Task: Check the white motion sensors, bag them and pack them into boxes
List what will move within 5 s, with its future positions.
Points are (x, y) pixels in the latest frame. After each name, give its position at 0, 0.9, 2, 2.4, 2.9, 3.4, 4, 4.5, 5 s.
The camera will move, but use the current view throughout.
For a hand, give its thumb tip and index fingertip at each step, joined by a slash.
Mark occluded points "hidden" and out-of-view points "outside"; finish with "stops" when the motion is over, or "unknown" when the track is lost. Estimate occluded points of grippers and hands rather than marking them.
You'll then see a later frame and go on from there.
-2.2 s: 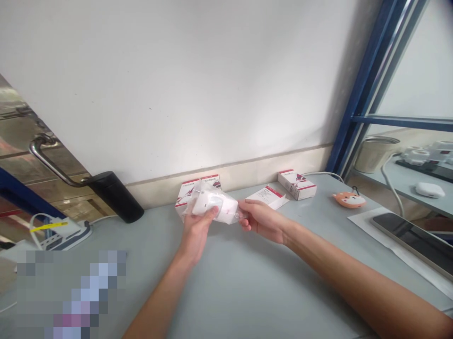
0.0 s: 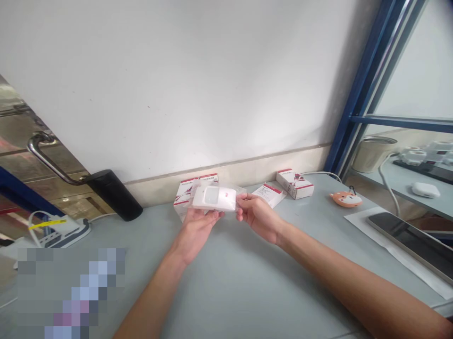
white motion sensor in clear plastic bag: (214, 198) (211, 200) (218, 200) (220, 195) (213, 216) (224, 198) (247, 183) (262, 174) hidden
white and red cardboard box: (267, 195) (267, 195) (267, 195) (267, 195) (267, 195) (267, 195) (271, 199) (241, 198) (238, 204)
left hand: (218, 208)/(214, 187) (202, 196)/(204, 188) (197, 199)/(213, 196) (201, 197)/(210, 210) (202, 194)/(212, 209) (228, 202)/(219, 202) (270, 188)/(260, 176) (244, 209)/(240, 190) (246, 219)/(224, 190)
right hand: (233, 199)/(238, 203) (233, 195)/(237, 202) (238, 188)/(240, 194) (244, 191)/(246, 195) (219, 237)/(208, 207) (227, 223)/(212, 194) unknown

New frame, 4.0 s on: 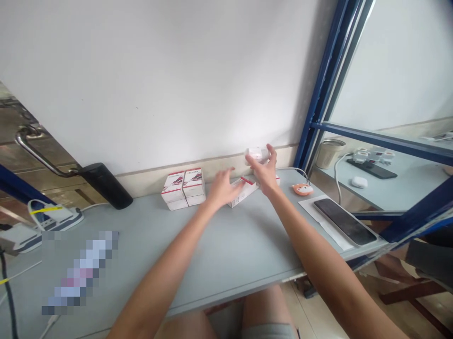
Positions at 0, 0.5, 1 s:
white motion sensor in clear plastic bag: (222, 177) (236, 170) hidden
white and red cardboard box: (243, 190) (217, 189) (212, 194)
left hand: (241, 181)/(234, 171) (219, 198)/(215, 182) (220, 205)/(202, 182)

